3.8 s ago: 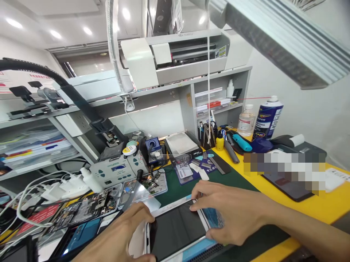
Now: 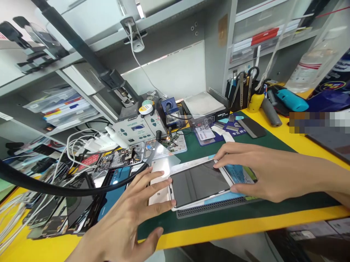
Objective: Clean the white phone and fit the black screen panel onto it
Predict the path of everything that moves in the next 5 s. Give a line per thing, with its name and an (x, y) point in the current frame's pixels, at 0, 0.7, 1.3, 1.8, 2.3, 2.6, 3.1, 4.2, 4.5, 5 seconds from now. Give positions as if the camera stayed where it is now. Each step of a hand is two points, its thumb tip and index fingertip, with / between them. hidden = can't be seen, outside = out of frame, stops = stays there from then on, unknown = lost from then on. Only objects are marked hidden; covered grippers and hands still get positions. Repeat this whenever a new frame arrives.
black screen panel: (199, 183) (199, 183) (200, 181) (204, 180) (209, 179) (214, 179) (215, 179) (199, 184) stops
left hand: (151, 227)/(175, 206) (151, 231)/(176, 208) (167, 223)/(194, 203) (190, 222)/(217, 196) (200, 223)/(227, 194) (208, 225)/(233, 193) (213, 228)/(239, 192) (172, 213)/(173, 179) (173, 211)/(173, 179) (172, 213)/(176, 188)
right hand: (234, 187)/(217, 171) (232, 187)/(213, 167) (232, 188)/(212, 162) (233, 189)/(214, 166) (235, 190)/(214, 167) (235, 190)/(211, 166) (234, 192)/(212, 166) (233, 195)/(210, 160) stops

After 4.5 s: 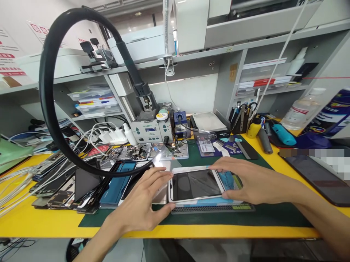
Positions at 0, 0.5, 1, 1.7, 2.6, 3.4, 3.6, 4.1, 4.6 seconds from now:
black screen panel: (195, 184) (196, 185) (196, 184) (196, 184) (196, 184) (198, 184) (199, 184) (201, 184) (209, 182)
left hand: (169, 203)/(174, 176) (169, 205)/(176, 184) (166, 211)/(176, 194) (167, 210)/(176, 194) (173, 211)/(179, 194) (188, 222)/(193, 191) (191, 223)/(197, 190) (199, 229)/(208, 191) (216, 229)/(225, 191)
right hand: (223, 196)/(209, 169) (223, 196)/(209, 169) (222, 195)/(208, 169) (223, 194)/(209, 170) (225, 194)/(210, 169) (226, 192)/(213, 166) stops

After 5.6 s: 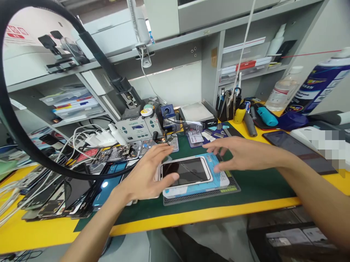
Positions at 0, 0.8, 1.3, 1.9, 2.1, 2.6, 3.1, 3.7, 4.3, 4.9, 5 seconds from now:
clear plastic film: (194, 130) (194, 133) (178, 166) (178, 170) (179, 171) (180, 170) (180, 170) (181, 171) stops
left hand: (177, 175)/(176, 150) (141, 154)/(144, 149) (151, 162)/(157, 160) (153, 168)/(160, 167) (156, 172)/(163, 169) (156, 172)/(162, 169) (155, 171)/(161, 168) (160, 177)/(166, 172) (161, 179)/(166, 172) stops
right hand: (213, 167)/(204, 147) (204, 130)/(210, 134) (196, 163)/(213, 162) (190, 164)/(207, 167) (189, 162)/(207, 167) (190, 161)/(208, 165) (191, 162)/(207, 167) (189, 163)/(206, 167) (191, 164)/(206, 166) (192, 167)/(209, 164) (192, 167)/(209, 164)

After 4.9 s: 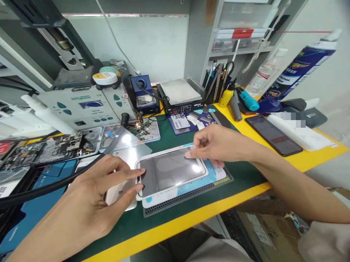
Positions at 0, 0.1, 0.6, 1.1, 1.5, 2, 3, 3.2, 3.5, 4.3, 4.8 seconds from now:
clear plastic film: (170, 170) (171, 169) (170, 169) (171, 168) (171, 168) (171, 168) (166, 156) (165, 154) (169, 150) (168, 139) (167, 151)
left hand: (138, 188)/(144, 172) (138, 189)/(144, 173) (139, 188)/(144, 173) (138, 187)/(146, 173) (138, 187)/(146, 174) (137, 186)/(146, 173) (122, 176)/(125, 174) (125, 178)/(130, 175) (128, 180)/(134, 174) (126, 167)/(115, 141) (127, 163)/(129, 157)
right hand: (184, 162)/(205, 156) (183, 162)/(204, 156) (183, 160)/(202, 155) (184, 155)/(202, 153) (184, 158)/(202, 156) (183, 160)/(202, 156) (200, 145)/(201, 139) (202, 146)/(196, 138) (206, 148)/(191, 135) (199, 131)/(193, 134) (196, 135)/(192, 137)

